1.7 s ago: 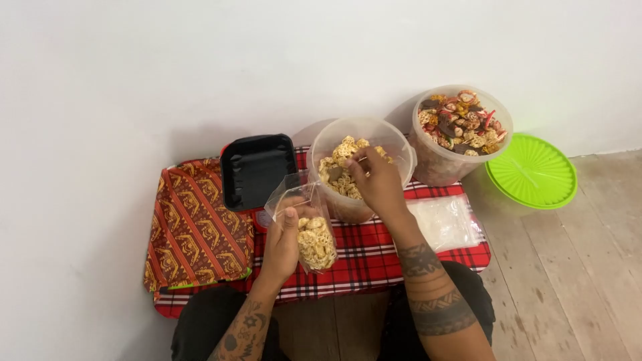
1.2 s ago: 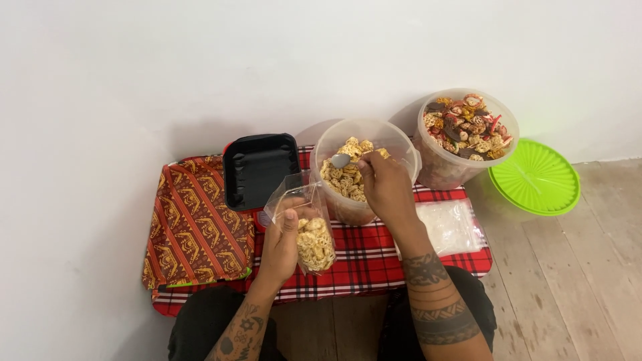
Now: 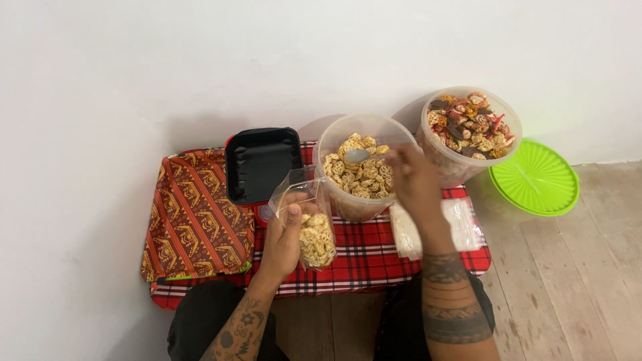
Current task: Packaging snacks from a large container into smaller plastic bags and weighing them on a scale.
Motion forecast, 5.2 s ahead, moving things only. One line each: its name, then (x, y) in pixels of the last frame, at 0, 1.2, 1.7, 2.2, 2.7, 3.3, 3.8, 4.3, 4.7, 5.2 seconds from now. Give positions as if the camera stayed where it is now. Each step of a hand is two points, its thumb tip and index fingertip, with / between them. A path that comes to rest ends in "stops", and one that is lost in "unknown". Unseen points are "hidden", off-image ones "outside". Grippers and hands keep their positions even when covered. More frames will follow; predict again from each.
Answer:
clear plastic bag of yellow snacks: (310, 223) (315, 227) (321, 237) (319, 241) (321, 249) (323, 253) (325, 239) (324, 235) (328, 230) (330, 231)
metal spoon: (373, 155) (385, 159) (383, 153) (385, 145) (379, 156) (353, 189) (347, 201) (335, 211) (338, 211) (348, 207)
left hand: (293, 205)/(309, 193) (302, 208)/(315, 197) (302, 207)/(327, 205) (305, 204)/(328, 211) (303, 203)/(333, 217) (315, 205)/(335, 202) (349, 245)/(336, 217) (343, 239)/(333, 217) (345, 243)/(335, 220) (344, 246)/(334, 220)
right hand: (385, 155)/(388, 156) (393, 156)/(394, 163) (396, 150)/(387, 159) (411, 150)/(400, 147) (426, 149)/(408, 150) (392, 169)/(379, 168) (365, 187)/(362, 186) (351, 203)/(343, 200) (352, 199)/(348, 201) (364, 195)/(356, 194)

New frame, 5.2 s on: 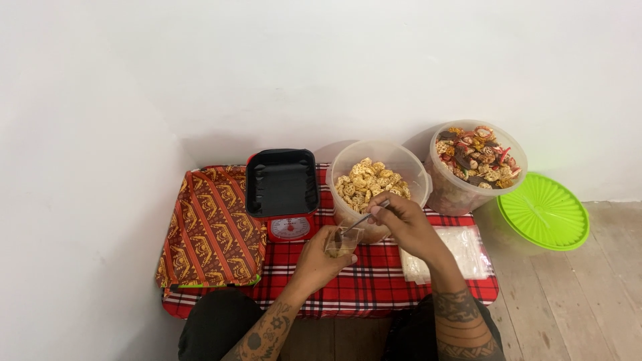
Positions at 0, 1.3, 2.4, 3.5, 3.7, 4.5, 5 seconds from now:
clear plastic bag of yellow snacks: (340, 245) (337, 245) (338, 244) (337, 246) (337, 248) (310, 231) (301, 165)
metal spoon: (359, 222) (358, 221) (350, 231) (407, 191) (408, 190) (413, 189) (413, 189)
left hand: (354, 260)/(345, 235) (348, 260)/(338, 232) (349, 262)/(339, 236) (342, 267)/(336, 237) (342, 265)/(338, 239) (299, 214)/(312, 196) (290, 212)/(278, 190)
right hand: (375, 211)/(367, 211) (371, 215)/(362, 212) (361, 222)/(353, 221) (420, 194)/(417, 187) (423, 189)/(420, 187) (331, 239)/(332, 211) (275, 196)/(305, 171)

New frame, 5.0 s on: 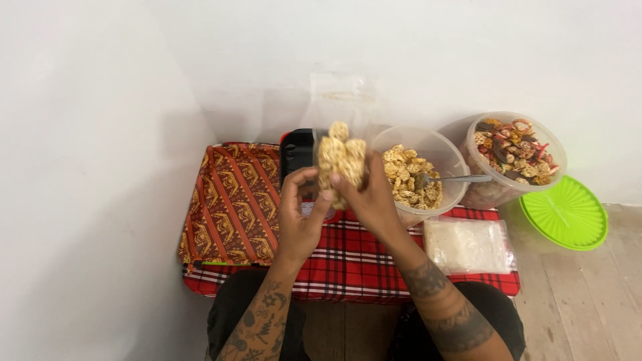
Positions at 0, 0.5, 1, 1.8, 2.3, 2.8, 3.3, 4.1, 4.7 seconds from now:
clear plastic bag of yellow snacks: (339, 145) (315, 144) (312, 152) stops
left hand: (334, 193)/(319, 170) (317, 177)/(303, 165) (303, 182)/(300, 177) (292, 259)/(282, 250) (282, 249)/(279, 247) (268, 248)/(260, 231) (273, 248)/(259, 235) (258, 249)/(258, 235) (267, 247)/(262, 234)
right hand: (320, 176)/(347, 152) (302, 167)/(333, 139) (385, 209)/(386, 197) (462, 253)/(463, 252) (471, 252)/(471, 250) (476, 252)/(476, 252) (473, 255)/(474, 254) (485, 253)/(475, 250) (490, 252)/(491, 247)

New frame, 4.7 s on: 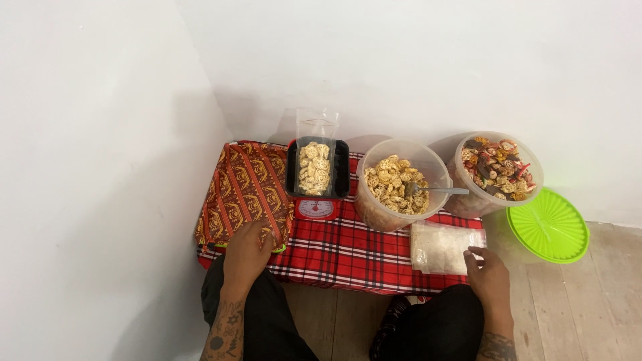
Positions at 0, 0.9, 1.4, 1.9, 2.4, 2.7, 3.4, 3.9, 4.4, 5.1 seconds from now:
clear plastic bag of yellow snacks: (315, 157) (315, 148) (331, 165) (355, 253) (350, 245) (357, 250) stops
metal spoon: (435, 190) (435, 190) (435, 190) (435, 190) (431, 188) (428, 190) (420, 184) (430, 177) (425, 177) (424, 181)
left hand: (270, 236)/(267, 225) (319, 156)/(306, 157) (336, 188)/(301, 155) (360, 273)/(358, 242) (360, 260)/(354, 232) (366, 268)/(358, 238) (365, 265)/(358, 237) (366, 263)/(361, 236) stops
right hand: (468, 256)/(470, 253) (324, 170)/(338, 150) (351, 176)/(348, 165) (407, 264)/(397, 257) (455, 188)/(452, 183) (443, 193)/(445, 184) (428, 191)/(429, 185) (436, 184)/(437, 177) (436, 186)/(438, 178) (434, 188)/(435, 183)

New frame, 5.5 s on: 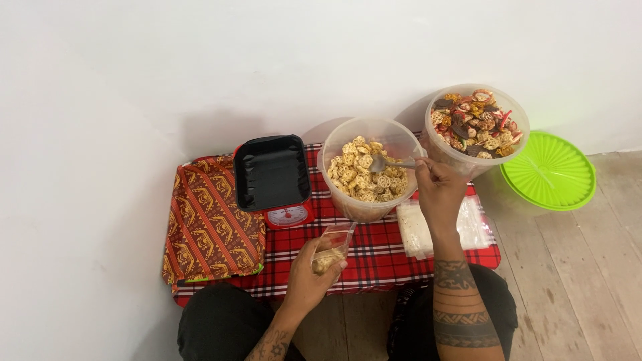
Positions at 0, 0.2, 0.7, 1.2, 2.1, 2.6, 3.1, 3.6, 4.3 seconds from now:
clear plastic bag of yellow snacks: (331, 251) (331, 250) (332, 251) (332, 252) (324, 260) (323, 262) (327, 261) (320, 269) (322, 270)
metal spoon: (395, 164) (400, 156) (382, 169) (383, 162) (380, 168) (366, 176) (363, 181) (373, 180) (375, 180)
left hand: (343, 264)/(330, 240) (342, 264)/(329, 239) (343, 264)/(329, 239) (341, 264)/(329, 238) (333, 257)/(326, 238) (338, 257)/(330, 242) (345, 260)/(333, 244) (297, 244)/(324, 241) (304, 247)/(327, 249)
right hand: (419, 163)/(420, 156) (418, 162)/(421, 153) (399, 168)/(398, 159) (395, 171)/(393, 165) (417, 162)/(409, 158) (381, 173)/(377, 174) (377, 177)/(375, 175) (413, 171)/(404, 170) (402, 171)/(397, 169)

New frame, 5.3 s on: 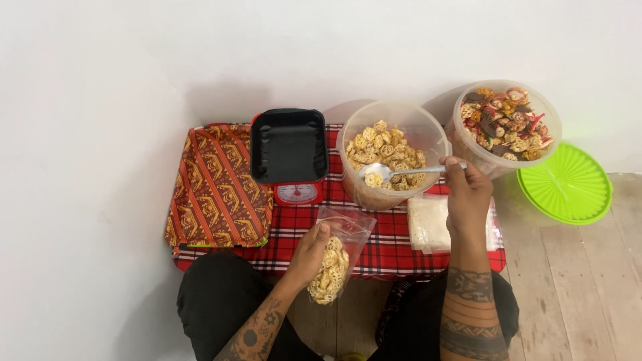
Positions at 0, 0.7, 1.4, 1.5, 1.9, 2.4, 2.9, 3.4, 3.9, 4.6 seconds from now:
clear plastic bag of yellow snacks: (335, 256) (336, 238) (336, 223) (335, 226) (334, 227) (336, 226) stops
metal spoon: (408, 171) (367, 209) (356, 212) (359, 213) (358, 215) (361, 213) (359, 218) stops
left hand: (323, 225)/(341, 230) (331, 231)/(337, 218) (343, 245)/(332, 214) (343, 243)/(333, 216) (343, 245)/(334, 214) stops
right hand: (450, 161)/(440, 160) (384, 200)/(378, 200) (372, 216)/(364, 213) (378, 213)/(369, 209) (371, 214)/(366, 217) (382, 218)/(378, 214) (375, 222)/(373, 223) (364, 218)/(363, 223) (370, 216)/(367, 218) (365, 214)/(363, 216)

